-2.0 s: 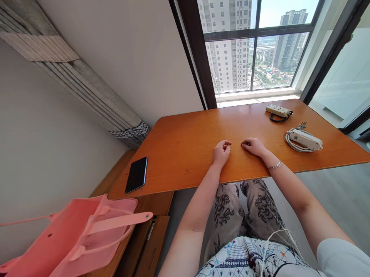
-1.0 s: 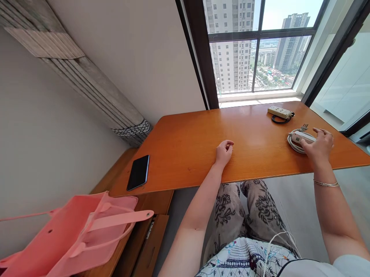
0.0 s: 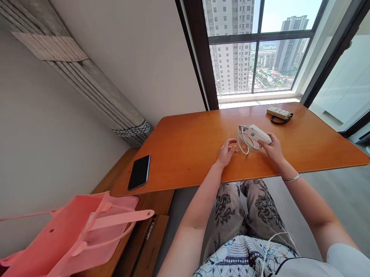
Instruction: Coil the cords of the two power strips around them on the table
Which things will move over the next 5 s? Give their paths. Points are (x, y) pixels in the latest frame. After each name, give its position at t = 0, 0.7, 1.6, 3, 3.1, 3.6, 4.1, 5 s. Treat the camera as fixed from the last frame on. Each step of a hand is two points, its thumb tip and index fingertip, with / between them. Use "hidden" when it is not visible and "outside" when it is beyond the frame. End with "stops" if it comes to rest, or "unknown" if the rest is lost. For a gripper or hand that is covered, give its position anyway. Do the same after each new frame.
white power strip with white cord: (258, 135) (255, 137) (303, 147) (312, 139) (312, 138) (317, 136) stops
left hand: (236, 145)/(235, 142) (223, 141)/(208, 130) (233, 138)/(234, 133) (147, 129)/(145, 127) (151, 130)/(148, 129) (172, 137)/(167, 133) (204, 134)/(206, 132) (234, 146)/(235, 143)
right hand: (258, 140)/(262, 136) (255, 144)/(261, 136) (301, 154)/(306, 146) (319, 138)/(317, 136) (319, 136)/(317, 135) (325, 134)/(320, 134) (293, 126)/(291, 123) unknown

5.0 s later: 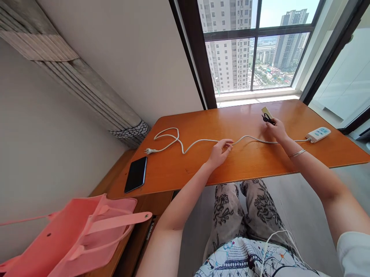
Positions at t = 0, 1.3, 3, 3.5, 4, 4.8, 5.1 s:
cream power strip with black cord: hidden (280, 129) (357, 153) (335, 141) (324, 142) stops
left hand: (232, 146)/(233, 143) (222, 137)/(220, 132) unknown

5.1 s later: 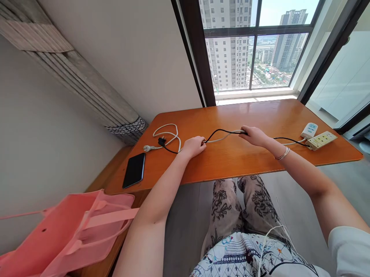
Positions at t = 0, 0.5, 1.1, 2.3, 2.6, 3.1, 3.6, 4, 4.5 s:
white power strip with white cord: (310, 131) (287, 133) (261, 135) (219, 128) (221, 131) (224, 140) hidden hidden hidden
cream power strip with black cord: (321, 140) (303, 139) (276, 137) (225, 135) (228, 137) (232, 144) (230, 150) (226, 141) (257, 161)
left hand: (204, 144)/(205, 143) (210, 126)/(210, 129) (230, 130)/(230, 130) (207, 130)/(208, 132) (215, 137)/(213, 140) (224, 144)/(224, 149) (197, 126)/(197, 138) (209, 128)/(208, 133) unknown
right hand: (240, 136)/(242, 136) (263, 60)/(268, 71) outside/(277, 10) (279, 86)/(289, 91) (302, 66)/(304, 74) (304, 64)/(290, 74) (265, 137)/(262, 138) (262, 150)/(261, 150) (216, 150)/(225, 157)

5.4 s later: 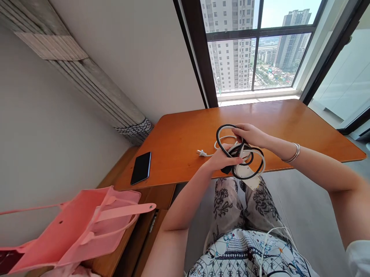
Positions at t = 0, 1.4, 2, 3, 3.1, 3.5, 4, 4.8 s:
cream power strip with black cord: (249, 175) (249, 176) (250, 175) (246, 184) (248, 183) (234, 188) (232, 194) (235, 205)
left hand: (245, 160)/(238, 159) (239, 147)/(236, 138) (239, 143)/(238, 145) (242, 151)/(238, 141) (241, 150)/(239, 139) (252, 175)/(253, 148) (247, 184)/(253, 156) (246, 191)/(252, 154)
right hand: (230, 129)/(235, 136) (245, 153)/(239, 152) (243, 147)/(240, 145) (246, 160)/(250, 160) (247, 161)/(251, 162) (249, 168)/(254, 166) (251, 172)/(254, 174) (251, 172)/(257, 175)

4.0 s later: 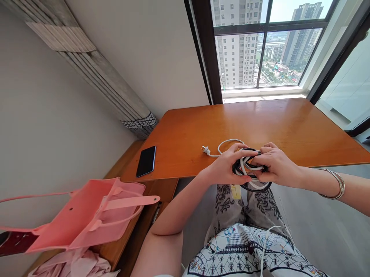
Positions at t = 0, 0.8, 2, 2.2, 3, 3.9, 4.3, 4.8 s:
white power strip with white cord: hidden hidden hidden hidden hidden (244, 194) (244, 195) (242, 171)
cream power strip with black cord: (235, 190) (240, 201) (249, 211) (250, 211) (252, 212) hidden hidden (256, 184)
left hand: (251, 182)/(258, 153) (252, 188)/(258, 152) (225, 181)/(250, 154) (225, 180)/(256, 156) unknown
right hand: (256, 169)/(258, 172) (256, 170)/(262, 173) (253, 177)/(251, 177) (256, 171)/(254, 177) (258, 178)/(256, 184) (264, 179)/(262, 187) (271, 150)/(269, 158) (265, 124)/(257, 132)

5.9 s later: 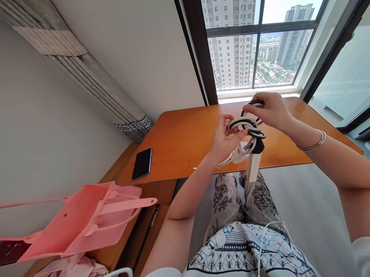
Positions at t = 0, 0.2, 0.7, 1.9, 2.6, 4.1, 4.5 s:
white power strip with white cord: (241, 152) (246, 153) (235, 130) (211, 141) (213, 150) hidden (166, 137)
cream power strip with black cord: (254, 165) (261, 155) (244, 137) (222, 144) (221, 147) (175, 139) (174, 137)
left hand: (250, 130)/(236, 123) (248, 132)/(237, 121) (236, 148)/(226, 114) (211, 131)/(222, 133) (228, 145)/(219, 137) (187, 134)/(170, 125) (207, 131)/(202, 122)
right hand: (241, 106)/(249, 109) (244, 97)/(251, 102) (238, 81)/(250, 85) (227, 93)/(234, 86) (233, 117)/(235, 112) (232, 141)/(230, 140) (233, 139)/(231, 138)

